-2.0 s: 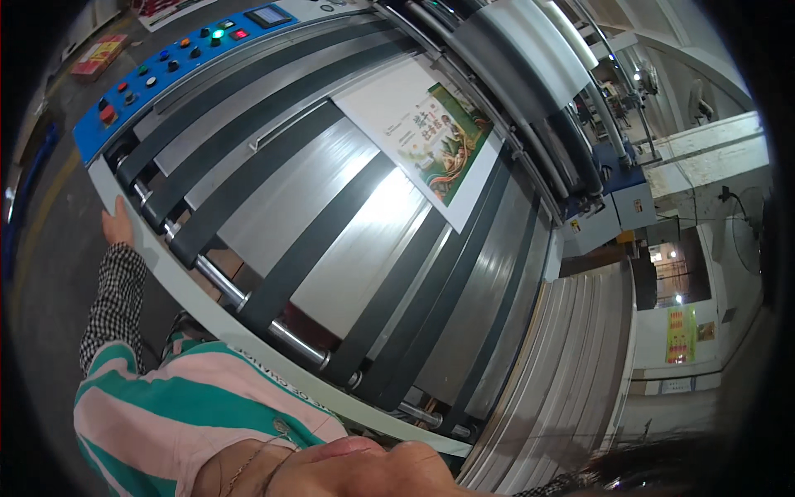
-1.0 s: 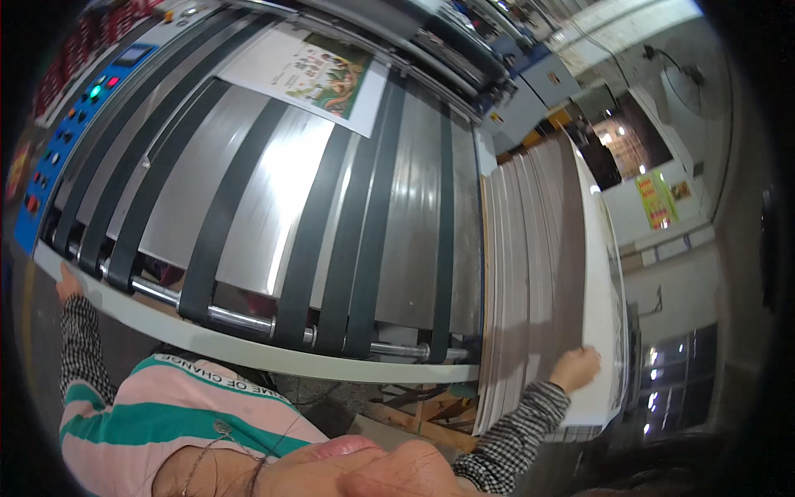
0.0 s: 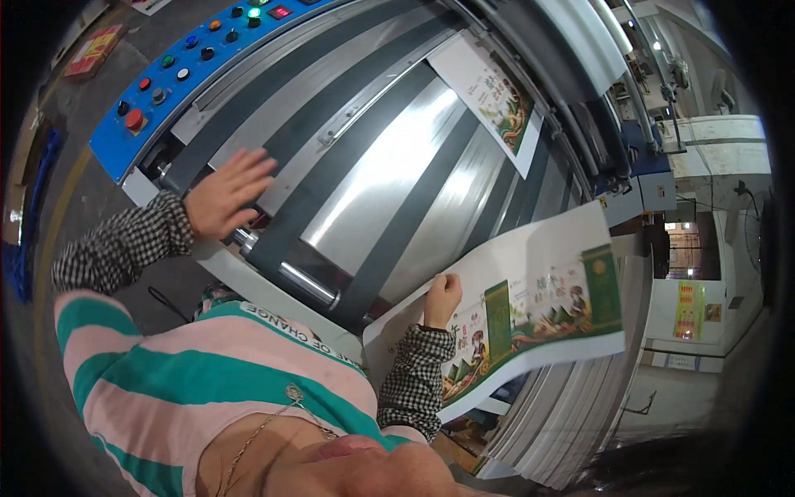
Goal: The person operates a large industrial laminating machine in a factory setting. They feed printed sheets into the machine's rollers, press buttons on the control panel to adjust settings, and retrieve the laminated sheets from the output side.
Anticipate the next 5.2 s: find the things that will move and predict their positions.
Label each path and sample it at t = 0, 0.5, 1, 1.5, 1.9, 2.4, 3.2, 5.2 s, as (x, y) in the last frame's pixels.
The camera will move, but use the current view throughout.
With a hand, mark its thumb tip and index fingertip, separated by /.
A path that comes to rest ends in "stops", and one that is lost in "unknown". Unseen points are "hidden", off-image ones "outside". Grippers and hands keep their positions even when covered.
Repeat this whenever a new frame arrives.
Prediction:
white printed sheet with green artwork: (503, 304) (483, 302) (484, 294) (438, 224) (426, 168) (425, 170) hidden (427, 159)
left hand: (250, 211)/(269, 174) (303, 264)/(328, 245) (311, 224)/(334, 199) (328, 214)/(330, 203) (304, 232)/(299, 231) (371, 103)/(366, 83) (370, 110)/(379, 96) (127, 151)/(114, 139)
right hand: (442, 276)/(439, 283) (425, 283)/(424, 290) (425, 271)/(423, 277) (383, 189)/(387, 188) (413, 194)/(441, 195) (411, 193)/(439, 192) unknown

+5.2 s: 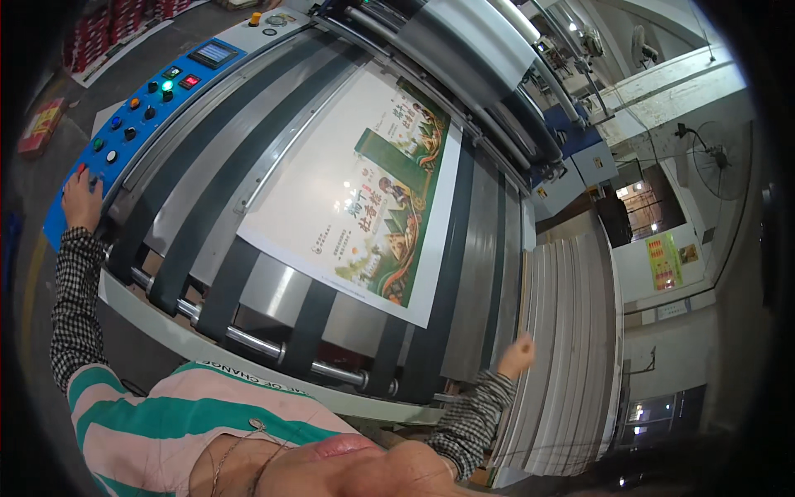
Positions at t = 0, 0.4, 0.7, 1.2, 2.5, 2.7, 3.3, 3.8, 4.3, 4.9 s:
white printed sheet with green artwork: hidden hidden hidden hidden (380, 343) (346, 328) (339, 313) (330, 303) (322, 292) (321, 279)
left hand: (91, 186)/(80, 173) (97, 293)/(94, 311) (97, 299)/(106, 309) (98, 321)/(107, 330) (116, 360)/(127, 354) (112, 369)/(124, 361) (108, 385)/(112, 377) (111, 390)/(116, 380) stops
right hand: (524, 330)/(516, 339) (608, 425)/(618, 434) (583, 444)/(596, 449) (562, 440)/(566, 441) (311, 346)/(309, 348) (273, 344)/(271, 343) (329, 351)/(364, 341) (325, 361)/(357, 343) (319, 364)/(348, 342) unknown

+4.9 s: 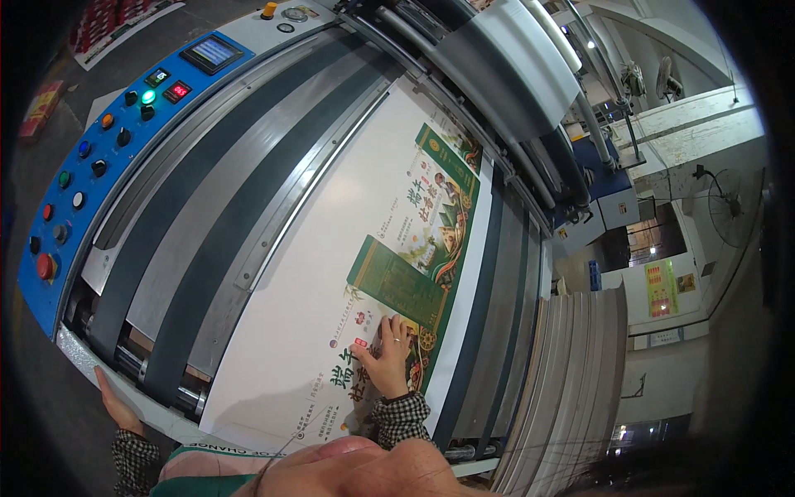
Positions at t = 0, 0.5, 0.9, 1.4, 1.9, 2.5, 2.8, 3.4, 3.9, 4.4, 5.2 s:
white printed sheet with green artwork: (365, 256) (366, 244) (371, 228) (377, 219) stops
white printed sheet with green artwork: hidden hidden hidden hidden hidden hidden hidden (557, 460) (452, 456) (314, 423) (294, 366)
left hand: (95, 374)/(102, 363) (92, 374)/(100, 364) (96, 379)/(103, 366) (95, 376)/(106, 368) (100, 372)/(109, 362) (89, 344)/(100, 344) (90, 338)/(95, 343) (84, 334)/(92, 336) (98, 349)/(106, 346) (112, 357)/(118, 355) (112, 361)/(116, 357)

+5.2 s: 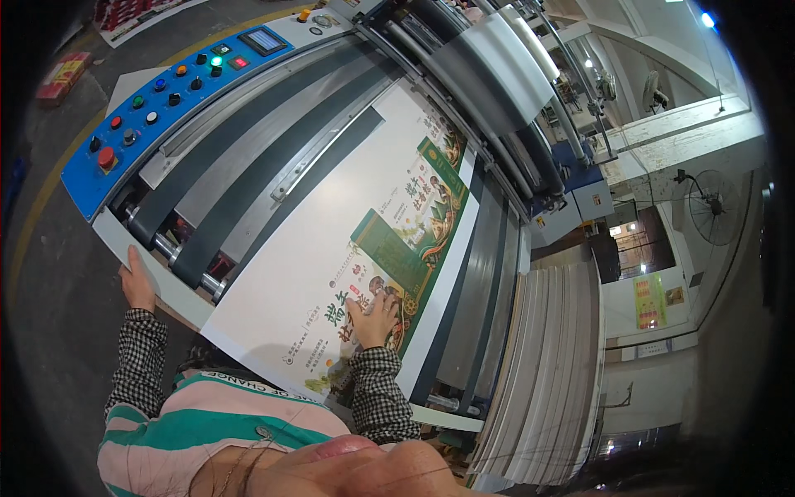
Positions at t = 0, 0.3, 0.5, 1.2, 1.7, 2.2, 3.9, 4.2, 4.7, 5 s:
white printed sheet with green artwork: (354, 242) (347, 238) (347, 233) (350, 215) (361, 202) (371, 191) (362, 218) stops
white printed sheet with green artwork: hidden hidden hidden hidden hidden hidden (534, 386) (501, 376) (477, 396) (470, 406)
left hand: (129, 249)/(129, 260) (130, 249)/(129, 261) (129, 252)/(128, 261) (122, 262)/(124, 269) (114, 288)/(116, 286) (109, 294)/(112, 292) (289, 141)/(280, 151) (280, 103)/(282, 130) (264, 115)/(279, 132) (264, 137)/(279, 151)

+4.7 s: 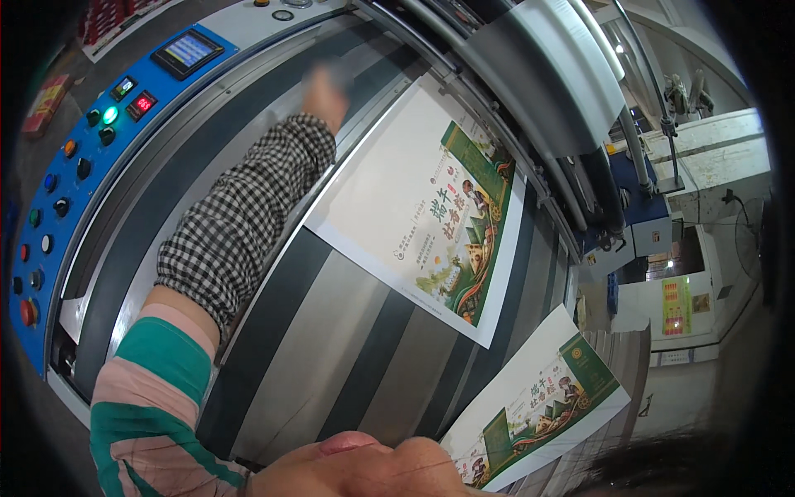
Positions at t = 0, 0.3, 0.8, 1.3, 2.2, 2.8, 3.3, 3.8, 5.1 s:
white printed sheet with green artwork: (528, 410) (520, 422) (506, 429) (392, 490) (302, 454) (303, 456) (320, 462) stops
left hand: (326, 69)/(339, 94) (325, 93)/(340, 114) (322, 142)/(336, 152) (91, 351)/(84, 316) unknown
right hand: (423, 455)/(426, 452) (416, 464)/(426, 457) (419, 461)/(421, 465) (320, 496)/(318, 494) outside/(329, 489) outside/(328, 491) outside outside outside

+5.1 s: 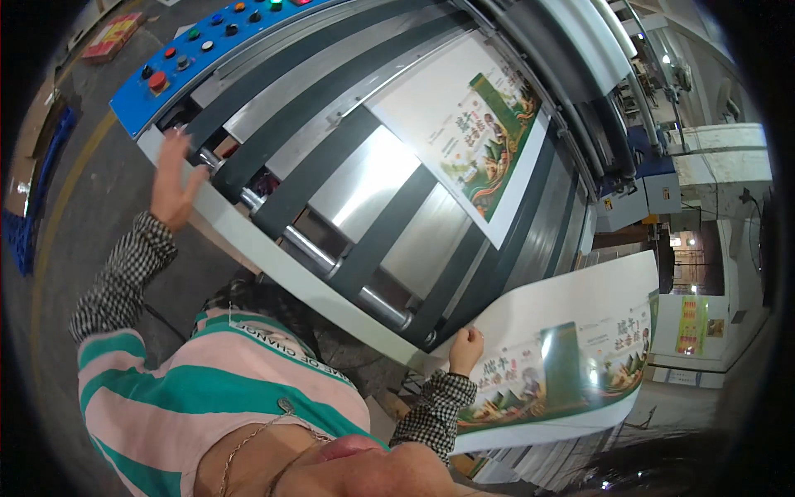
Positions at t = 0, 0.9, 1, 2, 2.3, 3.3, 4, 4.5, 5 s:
white printed sheet with green artwork: (553, 354) (516, 308) (516, 313) (405, 238) (405, 216) (406, 201) (403, 201) (394, 218) (394, 218)
left hand: (197, 169)/(186, 138) (305, 234)/(339, 221) (306, 208)/(343, 193) (247, 106)/(238, 106) (184, 64)/(175, 65) (126, 177)/(126, 164) (81, 254)/(83, 240) (73, 276)/(65, 280) (72, 304)/(81, 311)
right hand: (466, 331)/(466, 339) (425, 372)/(420, 370) (425, 376)/(421, 373) (373, 289)/(418, 294) (371, 283)/(418, 277) (382, 281)/(423, 262) (415, 281)/(422, 274) (588, 477)/(596, 479) outside

